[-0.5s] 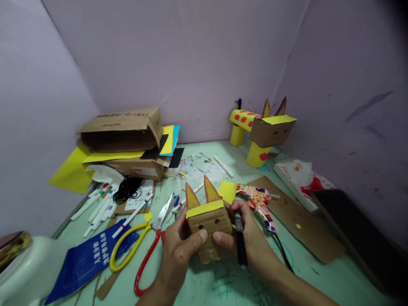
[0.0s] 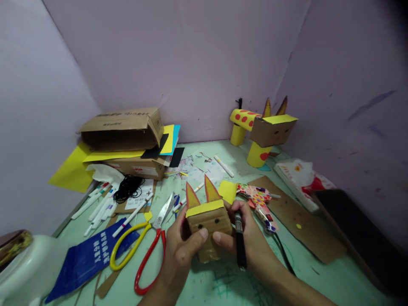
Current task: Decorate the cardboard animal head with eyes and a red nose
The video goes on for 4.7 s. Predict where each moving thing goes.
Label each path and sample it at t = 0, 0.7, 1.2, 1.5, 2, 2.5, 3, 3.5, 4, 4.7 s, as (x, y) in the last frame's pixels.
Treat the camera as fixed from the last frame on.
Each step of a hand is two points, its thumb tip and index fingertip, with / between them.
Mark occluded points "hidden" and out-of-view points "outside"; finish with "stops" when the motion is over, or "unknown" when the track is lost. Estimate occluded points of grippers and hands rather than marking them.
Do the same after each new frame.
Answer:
black pen: (240, 241) (240, 243) (240, 244) (240, 244) (240, 241) (239, 242) (239, 241) (242, 233) (239, 238) (244, 227)
left hand: (207, 229)/(205, 208) (207, 229)/(202, 204) (202, 234)/(205, 211) (206, 229)/(201, 203) (204, 230)/(202, 206) (203, 233)/(203, 210) (208, 227)/(199, 204) (204, 234)/(206, 207) (210, 225)/(189, 197) (181, 216)/(184, 218)
right hand: (211, 239)/(234, 214) (211, 239)/(234, 215) (210, 240)/(234, 214) (211, 242)/(235, 215) (212, 236)/(234, 215) (210, 238)/(234, 214) (212, 240)/(233, 215) (215, 232)/(233, 211) (211, 237)/(234, 212) (217, 223)/(236, 210)

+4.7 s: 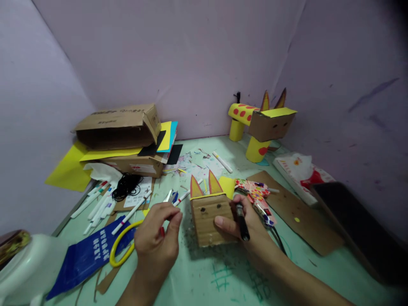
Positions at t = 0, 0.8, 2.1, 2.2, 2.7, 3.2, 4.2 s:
black pen: (242, 222) (237, 229) (239, 226) (240, 222) (319, 209) (283, 225) (279, 228)
left hand: (178, 213)/(181, 214) (181, 217)/(188, 225) (199, 220)/(189, 197) (208, 227)/(195, 198) (203, 221)/(198, 199) (207, 228)/(199, 205) (216, 231)/(204, 203)
right hand: (214, 219)/(234, 205) (210, 224)/(232, 208) (216, 218)/(231, 206) (216, 219)/(232, 205) (279, 184)/(253, 186) (231, 211)/(231, 213) (225, 212)/(227, 223)

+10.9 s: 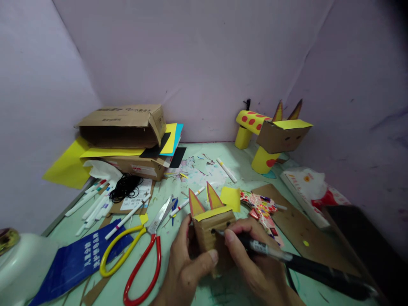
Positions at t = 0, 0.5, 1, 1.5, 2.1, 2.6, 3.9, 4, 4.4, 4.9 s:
black pen: (292, 260) (312, 241) (297, 245) (297, 251) (298, 257) stops
left hand: (218, 250)/(204, 212) (213, 248)/(202, 211) (217, 243)/(199, 211) stops
right hand: (227, 231)/(227, 241) (258, 212)/(257, 224) (244, 221)/(243, 234) (242, 222)/(241, 235) (241, 224)/(238, 239) (238, 224)/(236, 238) stops

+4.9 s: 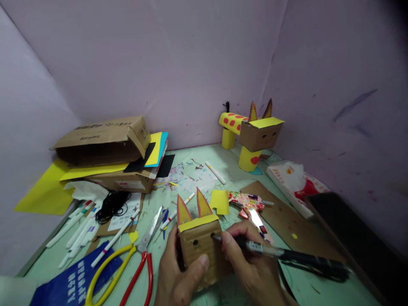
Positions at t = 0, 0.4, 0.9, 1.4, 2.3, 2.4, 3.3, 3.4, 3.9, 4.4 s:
cardboard animal head with pointed ears: (203, 249) (203, 249) (203, 250) (203, 250) (203, 250) (202, 249) (202, 251) (203, 250) (200, 251) (195, 241)
black pen: (280, 254) (282, 256) (283, 257) (284, 257) (288, 257) (303, 262) (266, 294) (275, 300) (314, 292) (289, 287)
left hand: (204, 252)/(191, 224) (204, 251)/(190, 224) (206, 252)/(191, 225) (206, 252)/(191, 225) (205, 252)/(190, 222) (201, 249)/(189, 220) (207, 259)/(194, 223) (206, 261)/(192, 222) (200, 257)/(185, 220) (193, 240)/(181, 219)
right hand: (222, 231)/(224, 245) (223, 231)/(224, 245) (223, 231)/(225, 244) (223, 231)/(225, 243) (227, 230)/(228, 244) (235, 222)/(236, 235) (211, 241)/(222, 210) (215, 244)/(224, 210) (239, 212)/(237, 201) (227, 217)/(216, 209)

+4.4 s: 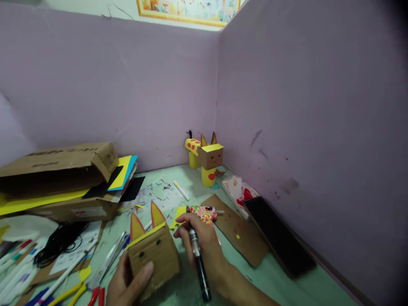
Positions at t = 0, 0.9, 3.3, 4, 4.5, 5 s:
cardboard animal head with pointed ears: (154, 259) (143, 259) (157, 279) (143, 275) stops
black pen: (198, 261) (195, 285) (156, 285) stops
white marker with red tip: (147, 226) hidden (210, 235) (190, 275) (194, 276) (198, 277)
left hand: (149, 255)/(142, 240) (141, 255)/(136, 238) (148, 279)/(145, 252) outside/(155, 296) unknown
right hand: (182, 229)/(174, 224) (194, 262)/(174, 256) (208, 226)/(207, 221) (168, 290)/(164, 295) unknown

